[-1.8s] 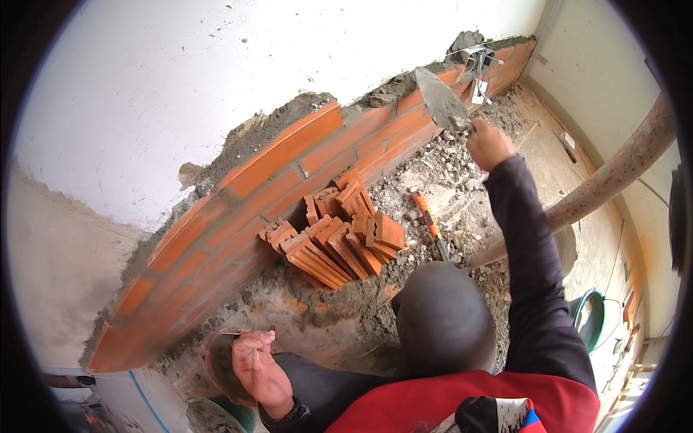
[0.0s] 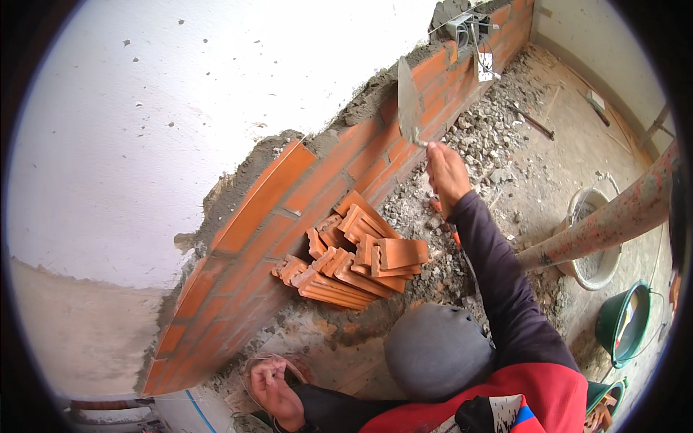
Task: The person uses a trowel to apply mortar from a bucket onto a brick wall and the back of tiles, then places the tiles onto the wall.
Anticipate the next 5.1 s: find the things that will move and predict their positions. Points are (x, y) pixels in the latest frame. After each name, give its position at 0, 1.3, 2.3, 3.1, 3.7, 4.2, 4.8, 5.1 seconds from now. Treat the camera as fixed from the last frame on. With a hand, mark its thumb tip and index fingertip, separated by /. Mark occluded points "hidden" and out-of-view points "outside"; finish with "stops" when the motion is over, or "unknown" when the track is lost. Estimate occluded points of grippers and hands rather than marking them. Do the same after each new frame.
metal trowel with wooden handle: (410, 117) (270, 368) (288, 387) (295, 360) (395, 204) (391, 147) (378, 134) (402, 150)
left hand: (266, 377)/(271, 370) outside outside outside (392, 424)/(381, 407) (385, 384)/(374, 372) stops
right hand: (429, 145)/(424, 158) (243, 345)/(244, 344) (263, 363)/(263, 362) (312, 355)/(306, 352) (426, 231)/(432, 223) (420, 182)/(427, 174) (417, 155)/(419, 163) (431, 182)/(431, 193)

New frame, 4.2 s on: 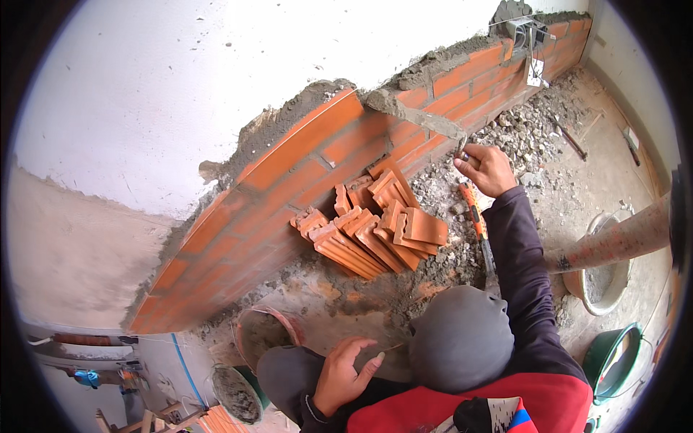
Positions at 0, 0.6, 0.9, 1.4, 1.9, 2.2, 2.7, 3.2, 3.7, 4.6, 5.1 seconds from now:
metal trowel with wooden handle: (435, 123) (424, 108) (444, 129) (448, 112) (428, 111) (441, 87) (432, 95) (481, 82) (455, 98) (498, 95) (482, 100)
left hand: (382, 359)/(373, 344) (380, 354)/(372, 340) (379, 358)/(372, 341) (386, 366)/(380, 347) (385, 387)/(380, 365) (377, 392)/(374, 368) (381, 389)/(377, 364) (381, 386)/(376, 363) (377, 370)/(374, 352) (385, 363)/(377, 346) (380, 363)/(373, 347)
right hand: (457, 163)/(465, 157) (458, 137)/(458, 145) (467, 166)/(465, 177) (477, 149)/(480, 158) (468, 101)/(493, 126) (470, 77)/(498, 85) (462, 84)/(486, 92) (514, 90)/(523, 104) (477, 141)/(482, 140) (497, 144)/(501, 139) (476, 150)/(481, 132)

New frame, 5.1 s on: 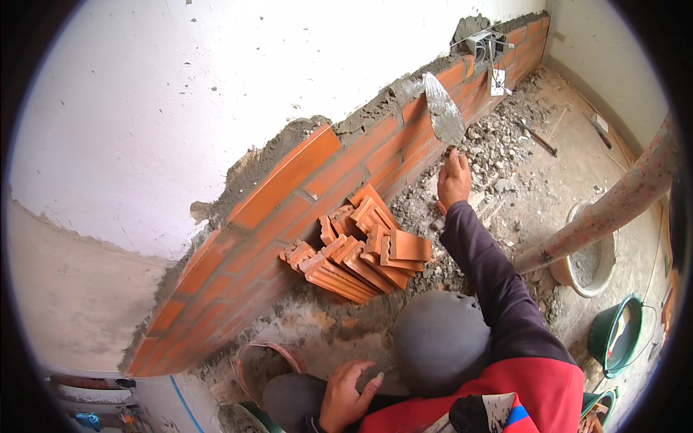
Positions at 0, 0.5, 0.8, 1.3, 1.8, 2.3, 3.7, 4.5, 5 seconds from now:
metal trowel with wooden handle: (446, 119) (448, 116) (427, 126) (368, 213) (290, 369) (278, 322) (261, 360) (251, 370) (276, 377)
left hand: (382, 379)/(373, 365) (383, 380)/(375, 365) (385, 381)/(376, 366) (403, 394)/(394, 375) (393, 427)/(391, 418) outside outside outside outside
right hand: (446, 167)/(449, 150) (450, 156)/(441, 160) (428, 170)/(423, 175) (412, 241)/(417, 246) (305, 360)/(319, 353) (293, 325)/(292, 320) (269, 353)/(272, 344) (246, 362)/(258, 355) (265, 364)/(271, 352)

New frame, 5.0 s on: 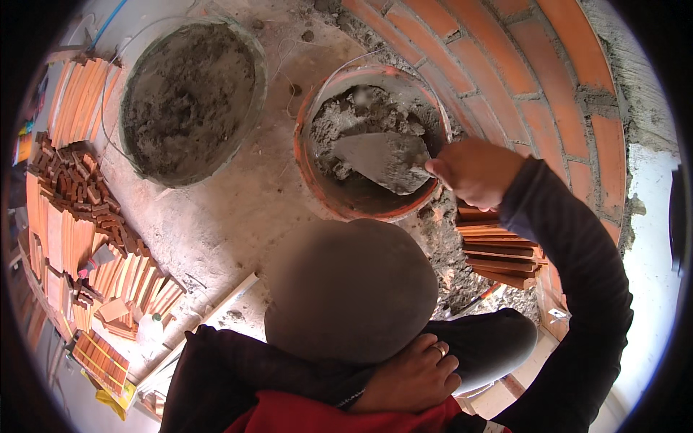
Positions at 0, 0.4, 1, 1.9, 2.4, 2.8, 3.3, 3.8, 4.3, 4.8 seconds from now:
metal trowel with wooden handle: (395, 163) (455, 144) (416, 162) (521, 199) (549, 314) (561, 308) (564, 294) (559, 298) (576, 321) (584, 314)
left hand: (445, 386)/(436, 381) (444, 388)/(435, 382) (444, 387)/(435, 382) (426, 381)/(442, 372) (459, 379)/(464, 354) (460, 335)/(464, 315) (455, 320)/(458, 298) (460, 328)/(463, 307) (468, 363)/(477, 342) (469, 378)/(481, 353)
right hand: (443, 165)/(463, 174) (510, 178)/(520, 163) (457, 187)/(468, 179) (517, 226)/(524, 209) (522, 329)/(527, 321) (540, 307)/(542, 308) (542, 298)/(553, 305) (531, 311)/(542, 310) (563, 343)/(566, 336) (581, 336)/(582, 330)

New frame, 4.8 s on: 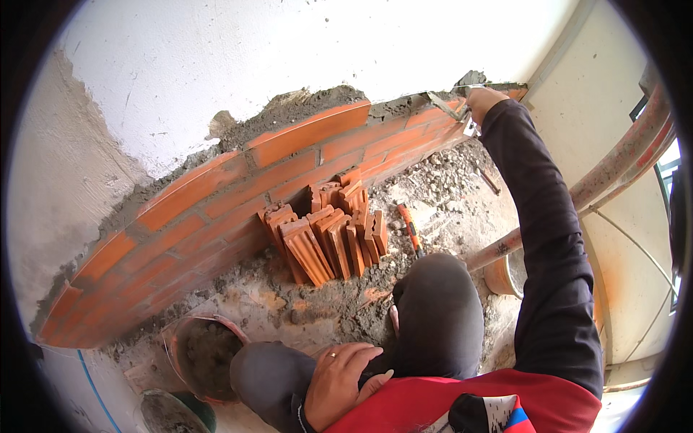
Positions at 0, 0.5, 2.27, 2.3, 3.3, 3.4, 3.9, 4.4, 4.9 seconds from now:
metal trowel with wooden handle: (448, 108) (441, 110) (436, 137) (433, 136) (423, 145) (432, 139) (426, 124) (409, 143) (382, 150)
left hand: (394, 377)/(380, 351) (400, 370)/(385, 344) (394, 365)/(379, 343) (392, 363)/(377, 343) (370, 346)/(357, 332) (380, 346)/(367, 330) (390, 370)/(378, 345) (391, 369)/(377, 344) (377, 354)/(360, 339)
right hand: (478, 111)/(472, 108) (479, 115)/(468, 110) (446, 177)/(448, 178) (440, 176)/(443, 177) (445, 177)/(453, 178) (458, 166)/(465, 168) (457, 132)/(465, 132) (449, 162)/(456, 164) (397, 182)/(400, 188)

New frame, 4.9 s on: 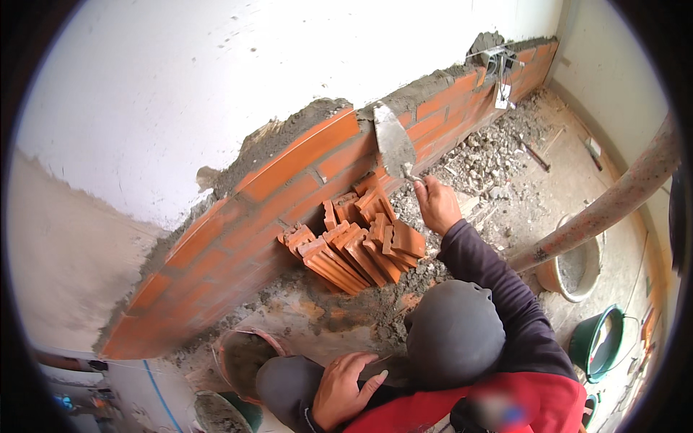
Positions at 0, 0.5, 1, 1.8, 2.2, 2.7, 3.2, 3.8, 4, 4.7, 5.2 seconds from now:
metal trowel with wooden handle: (396, 149) (431, 127) (433, 125) (454, 127) (426, 125) (455, 104) (467, 125) (451, 125) (470, 131) (457, 121) (458, 132)
left hand: (385, 375)/(374, 357) (377, 363)/(366, 350) (371, 363)/(359, 350) (372, 360)/(360, 348) (375, 362)/(363, 349) stops
right hand: (417, 184)/(424, 188) (440, 166)/(447, 169) (436, 163)/(446, 162) (456, 156)/(459, 165) (441, 161)/(446, 163) (461, 131)/(460, 138) (458, 167)/(462, 161) (441, 162)/(452, 149) (446, 167)/(452, 161) (433, 161)/(436, 160) (446, 168)/(454, 159)

